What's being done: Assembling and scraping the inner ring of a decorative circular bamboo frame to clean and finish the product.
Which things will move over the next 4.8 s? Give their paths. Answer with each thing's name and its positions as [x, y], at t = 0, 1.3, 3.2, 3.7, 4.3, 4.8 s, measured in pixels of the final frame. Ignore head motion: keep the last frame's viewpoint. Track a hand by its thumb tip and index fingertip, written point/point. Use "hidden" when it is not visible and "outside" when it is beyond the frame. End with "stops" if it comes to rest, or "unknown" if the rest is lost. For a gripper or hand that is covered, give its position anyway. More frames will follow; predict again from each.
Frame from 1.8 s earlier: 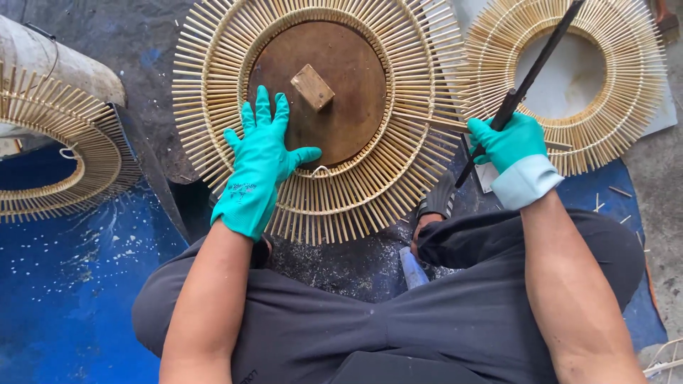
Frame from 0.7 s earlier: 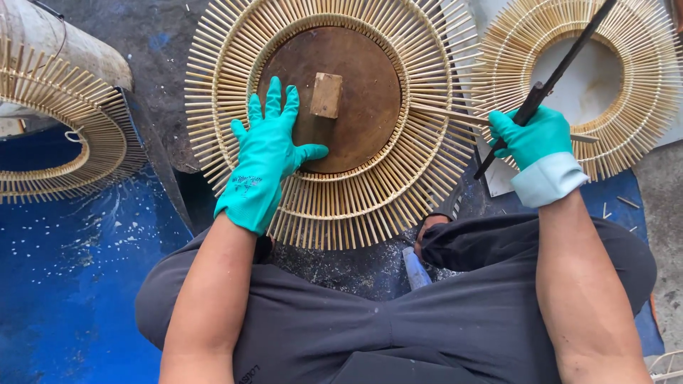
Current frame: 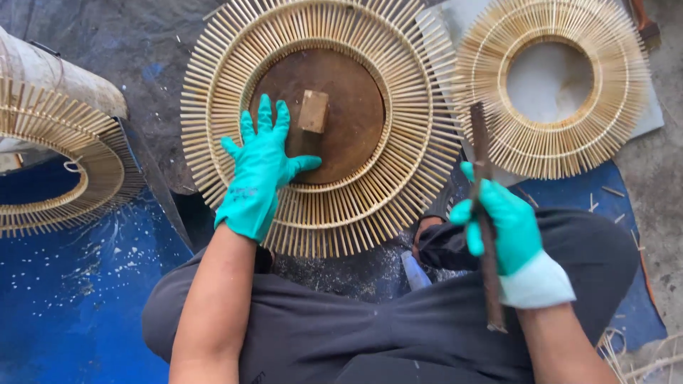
large bamboo sunburst frame: [319, 115] [318, 112] [329, 105] [326, 127] [324, 158] [327, 143]
round wooden turntable with center block: [318, 115] [316, 111] [316, 107] [314, 126] [312, 161] [317, 148]
long dark metal file: [487, 219] [509, 82] hidden hidden hidden hidden
left hand: [318, 165]/[279, 100] [309, 164]/[288, 105] [254, 146]/[252, 133] [265, 114]/[245, 128] [263, 104]/[253, 115] [240, 151]/[241, 151]
right hand: [484, 187]/[460, 174] [474, 112]/[497, 82] unknown

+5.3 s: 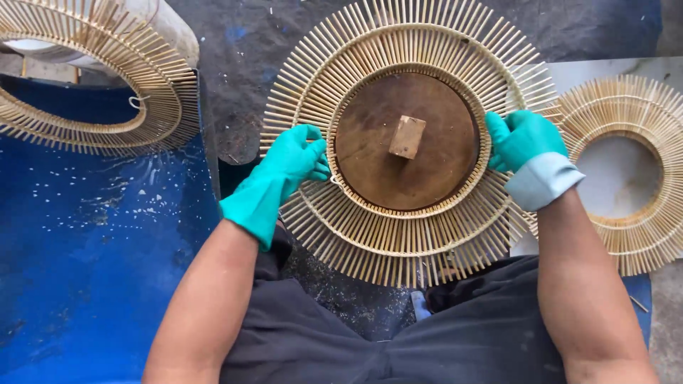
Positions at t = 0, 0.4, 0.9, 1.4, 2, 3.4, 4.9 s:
large bamboo sunburst frame: [409, 142] [410, 150] [416, 143] [416, 133] [406, 130] [357, 80] [385, 118]
round wooden turntable with center block: [407, 142] [405, 153] [411, 146] [412, 135] [394, 129] [387, 121] [387, 121]
left hand: [327, 140]/[326, 137] [338, 119]/[312, 125] [329, 135]/[329, 147] [317, 152]/[315, 156] [429, 283]/[431, 214] [68, 225]/outside [260, 149]/[263, 146]
right hand: [490, 117]/[497, 136] [478, 125]/[490, 147] [515, 116]/[507, 136] [547, 93]/[527, 113] [580, 98]/[567, 113] [626, 110]/[612, 102] [513, 115]/[512, 122]

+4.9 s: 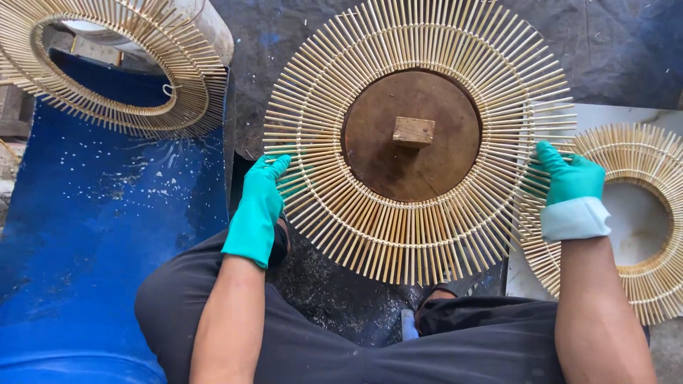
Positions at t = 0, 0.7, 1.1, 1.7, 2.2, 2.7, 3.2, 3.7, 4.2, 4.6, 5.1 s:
large bamboo sunburst frame: [412, 137] [418, 141] [420, 134] [416, 161] [409, 148] [411, 154] [404, 148] [403, 138] [398, 134] stops
round wooden turntable with center block: [412, 137] [412, 137] [414, 134] [410, 159] [405, 147] [407, 154] [401, 147] [400, 137] stops
left hand: [285, 156]/[288, 153] [375, 177]/[350, 116] [379, 190]/[362, 119] [368, 209]/[357, 136] [368, 205]/[352, 143] [371, 203]/[353, 143] [367, 200]/[351, 133] [379, 205]/[354, 135] [377, 204]/[350, 134] stops
right hand: [545, 146]/[543, 152] [526, 166]/[566, 160] [464, 170]/[489, 128] [467, 179]/[488, 139] [455, 187]/[476, 156] [446, 194]/[476, 173] [453, 196]/[470, 160] [560, 161]/[568, 160] [534, 203]/[520, 204] [524, 204]/[518, 207] [525, 213]/[517, 217]

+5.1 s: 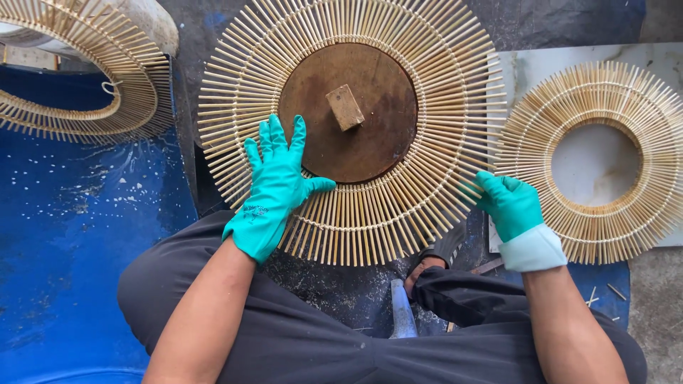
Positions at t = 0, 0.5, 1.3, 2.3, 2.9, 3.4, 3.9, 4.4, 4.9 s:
large bamboo sunburst frame: [348, 113] [349, 115] [335, 69] [348, 106] [376, 110] [356, 86] [328, 101] [328, 100] [334, 100]
round wooden turntable with center block: [348, 113] [349, 115] [337, 70] [350, 108] [376, 110] [357, 84] [330, 100] [331, 99] [336, 98]
long dark metal file: hidden hidden hidden hidden hidden [628, 267] [494, 167] [463, 182] [515, 265]
left hand: [332, 187]/[296, 116] [329, 178]/[293, 118] [333, 152]/[286, 98] [325, 184]/[295, 127] [332, 167]/[313, 124] [355, 157]/[316, 109] [356, 175]/[311, 118] [352, 169]/[309, 119] [347, 171]/[311, 113]
right hand: [485, 179]/[480, 184] [424, 147]/[439, 107] [588, 259]/[585, 264] [451, 261]/[452, 270] [543, 355]/[549, 345] [651, 236]/[643, 215] [479, 153]/[476, 152] [450, 163]/[459, 158] [535, 241]/[530, 221]

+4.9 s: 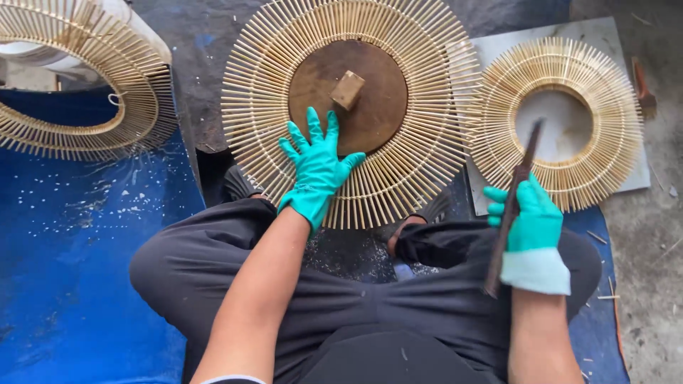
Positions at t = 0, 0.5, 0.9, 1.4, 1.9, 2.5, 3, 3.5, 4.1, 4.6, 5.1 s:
long dark metal file: [513, 208] [485, 227] [475, 220] [464, 221] [472, 228] [478, 220] [488, 213] [490, 210] [474, 228] [484, 219] [487, 210]
left hand: [364, 156]/[329, 112] [363, 158]/[330, 110] [361, 160]/[331, 111] [380, 161]/[328, 115] [375, 159]/[327, 109] [372, 166]/[330, 109] [369, 169]/[332, 109] [364, 170]/[334, 106] [385, 159]/[332, 107] [382, 163]/[332, 107] [376, 168]/[334, 106]
right hand: [526, 184]/[518, 172] [489, 206]/[481, 191] [485, 194]/[484, 180] [468, 197]/[462, 185] [474, 206]/[473, 191] [479, 198]/[477, 185] [494, 193]/[493, 180] [495, 192]/[495, 179] [474, 203]/[473, 192] [489, 198]/[489, 187] [485, 192]/[483, 180]

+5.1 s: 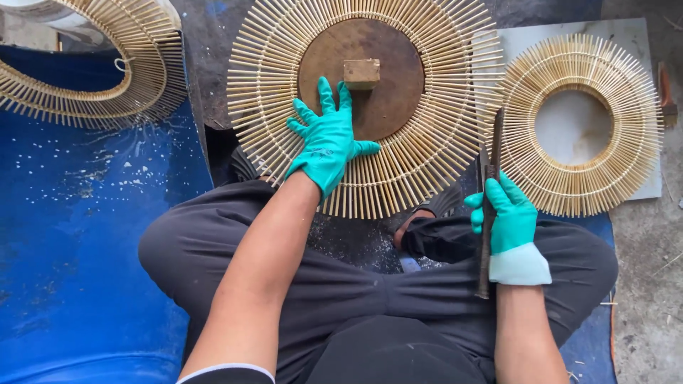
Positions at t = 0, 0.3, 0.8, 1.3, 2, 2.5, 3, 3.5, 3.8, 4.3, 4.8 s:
long dark metal file: [491, 203] [492, 204] [501, 198] [485, 202] [484, 205] [495, 200] [507, 189] [495, 195] [489, 227] [474, 229] [480, 216]
left hand: [380, 153]/[340, 85] [376, 153]/[339, 82] [365, 156]/[340, 82] [388, 141]/[333, 85] [381, 148]/[333, 84] [375, 153]/[336, 82] [366, 157]/[339, 80] [383, 142]/[334, 82] [382, 138]/[331, 81] [378, 140]/[327, 81] [376, 144]/[329, 81]
right hand: [491, 183]/[490, 171] [494, 184]/[494, 171] [508, 182]/[510, 169] [490, 184]/[492, 171] [485, 181]/[485, 169] [500, 180]/[499, 166] [512, 169]/[513, 157] [501, 175]/[500, 165] [494, 206]/[493, 192] [478, 208]/[475, 194] [483, 195]/[481, 179]

